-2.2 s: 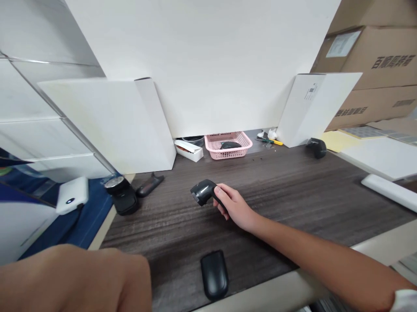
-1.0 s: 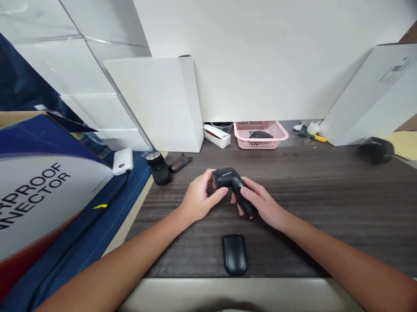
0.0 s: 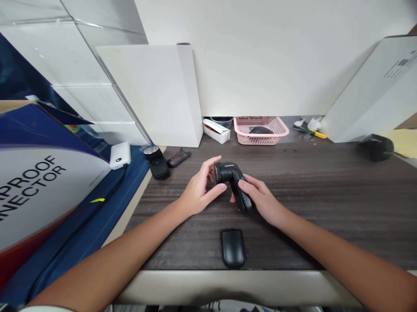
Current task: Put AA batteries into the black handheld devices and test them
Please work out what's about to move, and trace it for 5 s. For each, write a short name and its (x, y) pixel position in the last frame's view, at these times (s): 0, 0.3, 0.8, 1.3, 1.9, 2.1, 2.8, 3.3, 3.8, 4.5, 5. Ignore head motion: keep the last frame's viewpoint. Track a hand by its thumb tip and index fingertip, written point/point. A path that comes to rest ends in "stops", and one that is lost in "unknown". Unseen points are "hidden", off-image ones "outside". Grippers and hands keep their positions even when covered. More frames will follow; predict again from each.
black handheld shaver: (233, 179) (238, 186) (235, 181) (233, 179) (231, 184) (233, 185) (228, 170) (230, 171) (225, 173) (223, 169) (222, 170)
orange and blue AA battery: hidden hidden hidden hidden (245, 179) (252, 184) (241, 170) (241, 174) (234, 178) (234, 173) (232, 175)
orange and blue AA battery: hidden hidden hidden hidden (243, 175) (251, 180) (241, 166) (241, 168) (236, 173) (235, 169) (234, 170)
left hand: (225, 185)/(220, 159) (227, 186)/(222, 167) (222, 177)/(218, 172) (213, 169)/(219, 176) (212, 168)/(222, 202) (209, 165)/(219, 201) (219, 174)/(219, 174) (220, 177)/(219, 166) (215, 168)/(213, 166) (216, 165)/(211, 168) (214, 164)/(212, 168)
right hand: (238, 181)/(232, 189) (244, 172)/(229, 199) (255, 166)/(231, 204) (256, 166)/(233, 205) (239, 190)/(238, 189) (240, 185)/(244, 186) (238, 184)/(236, 187) (251, 175)/(243, 165) (240, 178)/(237, 178) (241, 172)/(237, 177) (241, 179)/(241, 180)

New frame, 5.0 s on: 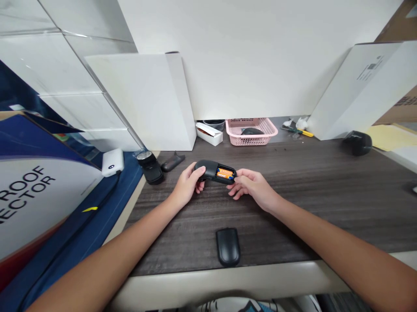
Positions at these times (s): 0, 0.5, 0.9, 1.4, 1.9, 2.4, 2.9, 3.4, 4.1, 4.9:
black handheld shaver: (215, 172) (213, 169) (208, 163) (218, 176) (218, 178) (209, 166) (210, 168) (211, 169) (216, 174) (221, 181)
black battery cover: (228, 246) (228, 246) (228, 246) (228, 246) (228, 246) (228, 246) (227, 209) (229, 184) (231, 180) (234, 186)
orange and blue AA battery: (225, 176) (223, 171) (231, 172) (240, 176) (238, 177) (236, 177) (244, 172) stops
orange and blue AA battery: (225, 172) (221, 167) (220, 157) (234, 171) (238, 169) (241, 167) (245, 164) stops
left hand: (206, 166)/(205, 170) (205, 165)/(202, 171) (208, 171)/(198, 158) (221, 190)/(210, 164) (221, 193)/(213, 166) (213, 174)/(200, 160) (210, 171)/(200, 164) (208, 169)/(203, 171) (202, 166)/(208, 177) (210, 178)/(220, 186)
right hand: (233, 179)/(233, 180) (231, 174)/(231, 173) (232, 175)/(235, 173) (234, 177)/(237, 165) (235, 179)/(234, 169) (230, 188)/(231, 178) (228, 224)/(215, 205) (231, 193)/(225, 172) (235, 187)/(226, 178) (230, 196)/(223, 178)

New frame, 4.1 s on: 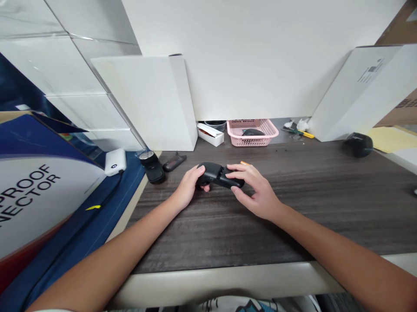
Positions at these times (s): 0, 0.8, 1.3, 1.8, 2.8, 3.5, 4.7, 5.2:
black handheld shaver: (218, 174) (222, 180) (222, 180) (222, 175) (220, 177) (224, 185) stops
black battery cover: (232, 179) (235, 186) (233, 184) (235, 176) (229, 177) (235, 188) (239, 185) (238, 186)
left hand: (203, 166)/(209, 177) (211, 178)/(221, 185) (216, 184)/(219, 179) (218, 183)/(214, 169) (220, 189)/(213, 177) (222, 190)/(218, 179) (223, 192)/(221, 177) (224, 193)/(221, 177)
right hand: (236, 187)/(227, 178) (231, 195)/(224, 178) (229, 197)/(223, 173) (240, 170)/(229, 180) (237, 171)/(228, 185) (233, 177)/(227, 196) (235, 175)/(230, 189) (234, 175)/(232, 190)

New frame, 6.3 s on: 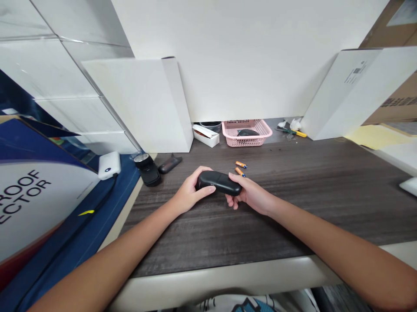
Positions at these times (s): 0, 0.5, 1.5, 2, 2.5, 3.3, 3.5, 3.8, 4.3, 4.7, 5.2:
right hand: (229, 174)/(227, 192) (229, 171)/(230, 187) (229, 172)/(228, 188) (229, 172)/(228, 190) (231, 170)/(230, 184) (232, 169)/(231, 183) (231, 170)/(231, 186) (228, 174)/(228, 189) (229, 172)/(229, 187) stops

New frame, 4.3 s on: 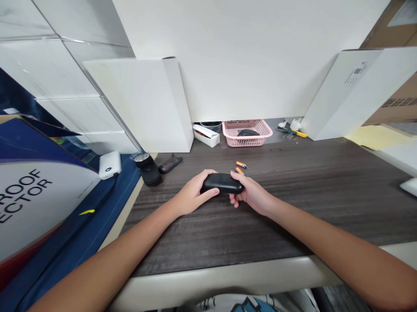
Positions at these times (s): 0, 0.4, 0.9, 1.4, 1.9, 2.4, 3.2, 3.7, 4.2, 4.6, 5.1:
black battery cover: (233, 184) (235, 182) (233, 184) (233, 184) (234, 182) (232, 184) (233, 183) (233, 180) (237, 191) (236, 188) (233, 185)
left hand: (219, 191)/(219, 176) (219, 190)/(219, 175) (220, 193)/(219, 174) (221, 192)/(219, 176) (218, 190)/(218, 171) (220, 193)/(218, 174) (220, 192)/(220, 175) (211, 177)/(212, 169) (222, 197)/(211, 169) (221, 192)/(214, 170) (223, 199)/(219, 187)
right hand: (229, 172)/(229, 187) (232, 171)/(230, 182) (230, 172)/(230, 185) (229, 172)/(229, 186) (232, 170)/(230, 183) (229, 173)/(229, 185) (231, 172)/(230, 185) (232, 172)/(228, 188) (229, 176)/(221, 194) (231, 173)/(226, 187) (224, 191)/(223, 182)

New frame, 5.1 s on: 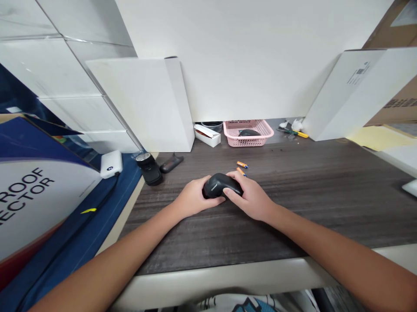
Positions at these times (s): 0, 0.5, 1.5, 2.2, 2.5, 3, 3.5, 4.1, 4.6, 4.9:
black handheld shaver: (222, 185) (222, 187) (222, 183) (222, 184) (223, 176) (214, 180) (210, 173) (216, 172) (217, 177) (220, 177)
black battery cover: (235, 185) (236, 187) (235, 183) (235, 183) (235, 180) (212, 192) (208, 182) (208, 182) hidden hidden
orange and blue AA battery: (241, 172) (241, 172) (241, 172) (241, 172) (241, 172) (241, 172) (242, 173) (233, 182) hidden hidden
left hand: (224, 199)/(220, 187) (223, 204)/(223, 193) (224, 197)/(218, 183) (224, 198)/(214, 187) (223, 189)/(217, 179) (205, 165)/(222, 178) (216, 177)/(220, 176) (219, 183)/(217, 174) (221, 189)/(216, 167) (220, 190)/(208, 162)
right hand: (225, 191)/(224, 182) (225, 195)/(225, 181) (226, 189)/(225, 179) (226, 188)/(225, 182) (228, 183)/(224, 175) (226, 189)/(222, 174) (240, 179)/(239, 168) (234, 182)/(236, 184) (231, 185)/(228, 166) (229, 186)/(233, 164)

